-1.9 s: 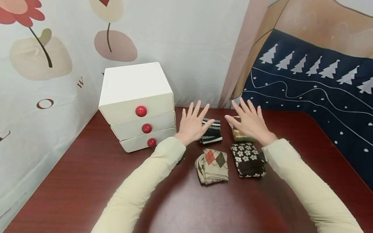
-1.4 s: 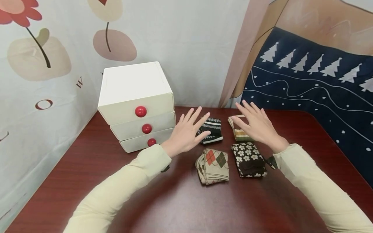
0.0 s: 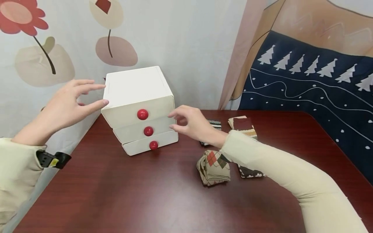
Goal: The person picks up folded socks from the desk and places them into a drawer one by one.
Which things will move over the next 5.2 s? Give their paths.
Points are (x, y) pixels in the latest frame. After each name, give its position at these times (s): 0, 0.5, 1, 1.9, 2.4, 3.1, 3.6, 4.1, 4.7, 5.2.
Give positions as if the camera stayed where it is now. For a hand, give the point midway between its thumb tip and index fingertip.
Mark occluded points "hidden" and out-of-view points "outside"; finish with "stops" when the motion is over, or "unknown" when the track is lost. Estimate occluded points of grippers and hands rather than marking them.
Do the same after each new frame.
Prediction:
white drawer with red knob: (140, 113) (140, 113) (139, 113) (141, 123) (143, 131) (144, 135) stops
brown floral socks: (249, 172) (249, 172) (249, 172) (249, 172) (249, 172) (249, 172) (249, 172) (249, 172) (246, 158) (247, 159)
left hand: (100, 95) (104, 103) stops
right hand: (164, 122) (141, 116) (136, 116) (138, 132) (142, 150) (145, 158) (193, 139) (239, 143) (242, 149) (246, 151)

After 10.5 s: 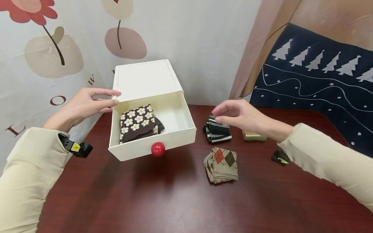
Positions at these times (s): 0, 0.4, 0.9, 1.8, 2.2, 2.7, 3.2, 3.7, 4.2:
beige argyle socks: (221, 166) (221, 166) (221, 166) (221, 166) (221, 166) (221, 166) (225, 158) (235, 128) (211, 88)
right hand: (209, 117) (222, 138) (221, 150) (218, 157) (217, 157) (215, 158) (221, 149) (233, 119) (208, 81)

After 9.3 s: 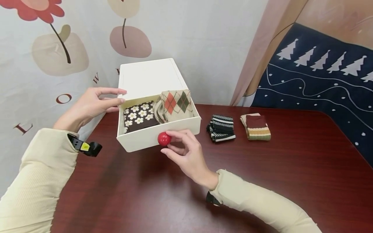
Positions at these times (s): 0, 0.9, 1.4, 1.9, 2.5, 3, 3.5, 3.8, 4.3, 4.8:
white drawer with red knob: (160, 130) (156, 115) (156, 111) (155, 107) stops
white drawer with red knob: hidden (155, 127) (155, 127) (155, 127) (155, 127) (158, 123) (161, 133) (163, 138) (163, 143) (164, 143)
right hand: (158, 142) (153, 120) (152, 114) (151, 110) (155, 113) (155, 125) unknown

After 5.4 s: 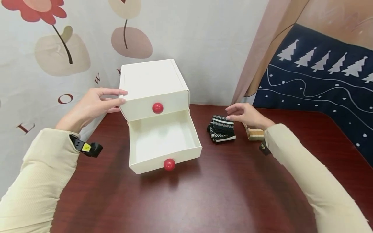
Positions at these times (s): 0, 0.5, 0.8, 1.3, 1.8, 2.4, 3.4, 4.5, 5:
black and white striped socks: (222, 129) (221, 129) (220, 130) (220, 130) (218, 132) (222, 124) (175, 118) (153, 143) (155, 141)
right hand: (221, 116) (220, 119) (219, 122) (218, 125) (217, 126) (221, 119) (175, 108) (148, 137) (153, 134)

